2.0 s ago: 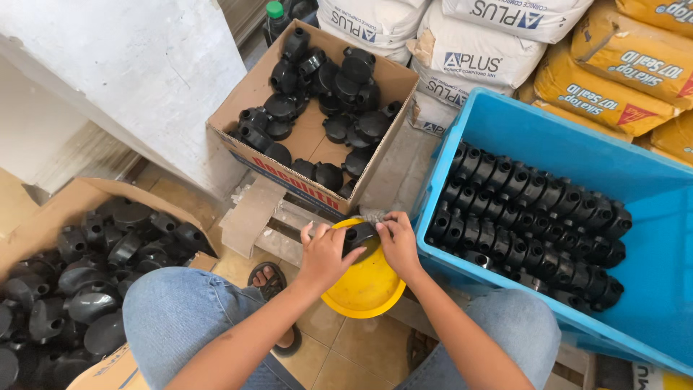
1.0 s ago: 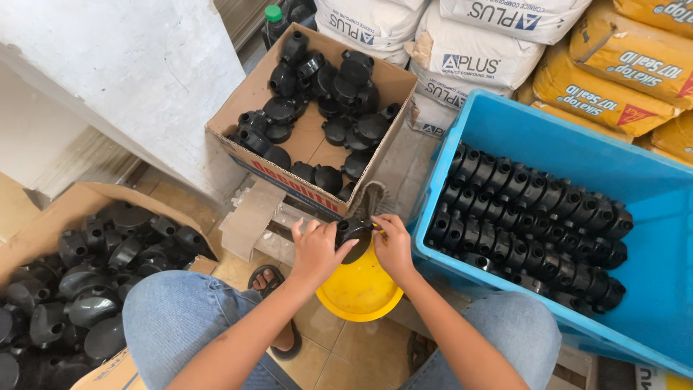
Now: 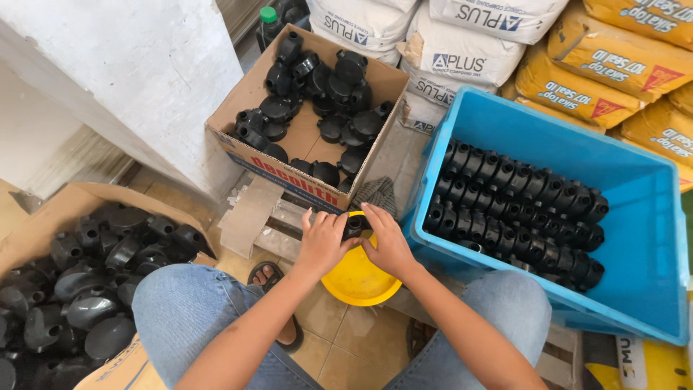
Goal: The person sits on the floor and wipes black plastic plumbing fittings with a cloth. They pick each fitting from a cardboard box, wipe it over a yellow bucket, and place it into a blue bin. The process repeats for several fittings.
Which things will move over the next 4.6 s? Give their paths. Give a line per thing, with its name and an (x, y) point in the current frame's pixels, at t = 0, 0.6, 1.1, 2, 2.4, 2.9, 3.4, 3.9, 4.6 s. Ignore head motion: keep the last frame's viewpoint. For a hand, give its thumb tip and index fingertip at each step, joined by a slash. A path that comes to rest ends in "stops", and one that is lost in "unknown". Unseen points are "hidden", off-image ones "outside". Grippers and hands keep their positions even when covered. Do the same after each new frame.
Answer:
black round plastic fitting: (355, 226) (369, 221) (576, 208) (593, 216) (596, 215) (601, 215) (605, 213) (605, 216) (631, 208)
left hand: (356, 239)/(346, 217) (368, 236)/(366, 210) (570, 215)/(593, 184) (586, 227)/(622, 204) (586, 228)/(623, 204) (595, 228)/(622, 206) (595, 226)/(621, 203) (598, 225)/(623, 199) (590, 206)/(613, 178)
right hand: (361, 240)/(360, 206) (374, 238)/(372, 207) (589, 227)/(611, 201) (596, 225)/(618, 219) (603, 226)/(634, 213) (603, 229)/(636, 208) (612, 228)/(639, 208) (612, 229)/(650, 212) (597, 201)/(631, 189)

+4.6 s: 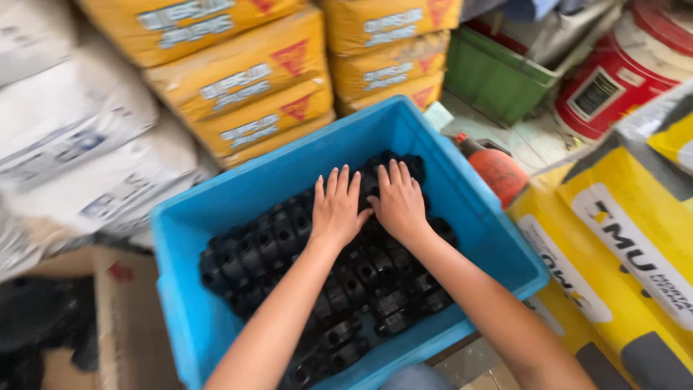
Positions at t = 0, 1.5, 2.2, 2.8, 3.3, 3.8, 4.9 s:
gray checkered cloth: hidden (227, 353) outside outside outside stops
black round plastic fitting: (77, 354) (77, 354) (77, 354) (77, 354) (77, 354) (94, 338) outside
left hand: (369, 215)/(357, 176) outside outside outside outside (105, 359)/(72, 337) outside
right hand: (371, 201)/(383, 168) (218, 389)/(222, 382) outside outside outside (117, 354)/(97, 312) outside

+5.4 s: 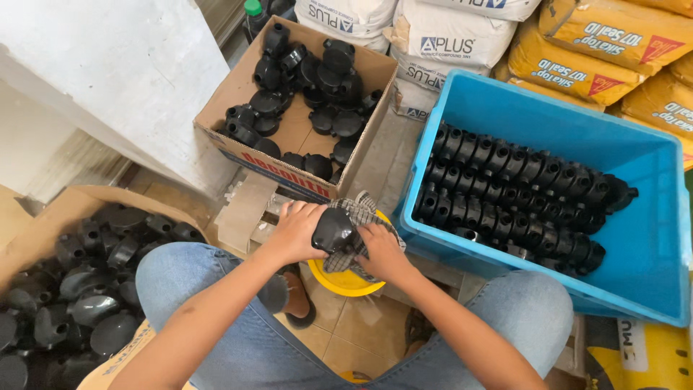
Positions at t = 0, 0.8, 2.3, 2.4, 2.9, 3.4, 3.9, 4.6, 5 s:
gray checkered cloth: (360, 232) (374, 225) (374, 219) (377, 220) (376, 221) (370, 223) stops
right hand: (359, 259)/(358, 229) (352, 247)/(348, 223) (343, 230)/(345, 210) (347, 231)/(352, 210) (338, 238)/(345, 211) (333, 244)/(336, 231) (350, 235)/(351, 223) (326, 249)/(331, 227) (340, 249)/(335, 237)

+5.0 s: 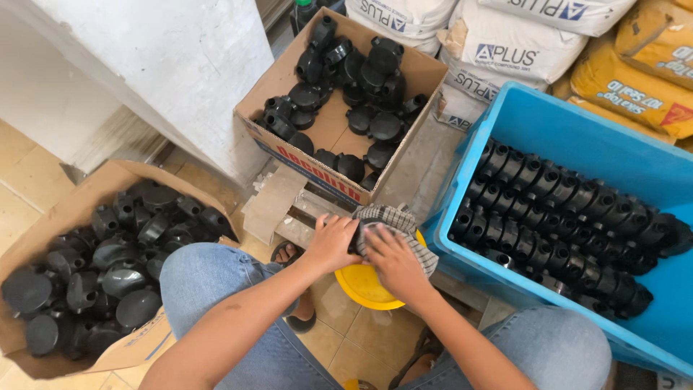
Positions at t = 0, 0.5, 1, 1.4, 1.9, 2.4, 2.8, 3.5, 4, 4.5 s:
left hand: (364, 261)/(357, 222) (363, 259)/(355, 224) (363, 261)/(359, 224) (360, 258)/(358, 217) (360, 264)/(358, 220) (357, 259)/(354, 222) (350, 254)/(350, 233) (360, 260)/(360, 221) (369, 268)/(360, 220) (367, 256)/(373, 220)
right hand: (369, 261)/(364, 247) (376, 258)/(371, 244) (379, 251)/(385, 235) (377, 247)/(386, 228) (376, 240)/(380, 223) (363, 245)/(362, 227) (360, 263)/(356, 245) (362, 253)/(371, 232) (383, 245)/(387, 223) (383, 242)/(395, 217)

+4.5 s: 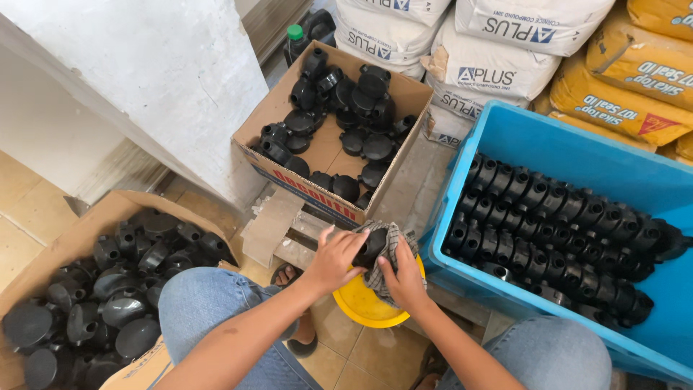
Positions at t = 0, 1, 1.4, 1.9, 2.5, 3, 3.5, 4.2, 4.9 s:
left hand: (365, 270)/(368, 234) (376, 272)/(375, 245) (368, 265)/(376, 238) (372, 266)/(373, 230) (374, 258)/(372, 221) (373, 268)/(359, 253) (375, 270)/(368, 257) (368, 263)/(354, 249) (365, 264)/(347, 249)
right hand: (379, 255)/(390, 230) (369, 269)/(381, 243) (368, 267)/(391, 230) (368, 263)/(392, 230) (364, 269)/(382, 240) (373, 260)/(389, 238) (371, 265)/(384, 236) (363, 278)/(374, 243) (387, 257)/(399, 229)

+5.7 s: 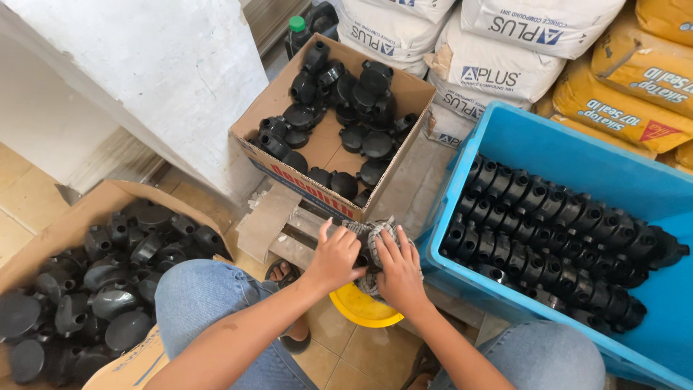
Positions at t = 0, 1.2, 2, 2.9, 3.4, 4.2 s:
left hand: (366, 267)/(355, 251) (365, 286)/(358, 235) (366, 285)/(358, 233) (366, 276)/(359, 232) (361, 276)/(358, 226) (358, 273)/(357, 227)
right hand: (384, 275)/(376, 238) (393, 279)/(379, 245) (364, 296)/(385, 249) (357, 268)/(366, 233) (354, 269)/(367, 234) (354, 285)/(367, 252)

